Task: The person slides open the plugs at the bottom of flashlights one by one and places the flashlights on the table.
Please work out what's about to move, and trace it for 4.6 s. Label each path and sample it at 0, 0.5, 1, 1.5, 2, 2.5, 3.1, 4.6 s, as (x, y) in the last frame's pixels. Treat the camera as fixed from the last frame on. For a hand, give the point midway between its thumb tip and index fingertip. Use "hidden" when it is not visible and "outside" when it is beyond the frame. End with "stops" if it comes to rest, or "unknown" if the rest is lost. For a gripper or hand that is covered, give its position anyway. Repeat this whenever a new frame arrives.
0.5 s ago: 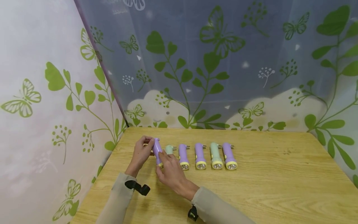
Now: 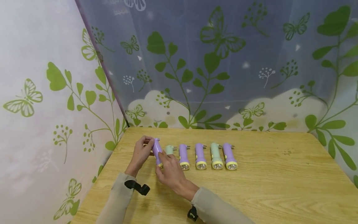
left hand: (156, 138) (156, 138) (155, 138) (156, 138) (156, 137) (158, 137) (157, 140) (156, 146)
right hand: (159, 156) (158, 156) (158, 157) (158, 158) (157, 157) (155, 156) (155, 159) (154, 167)

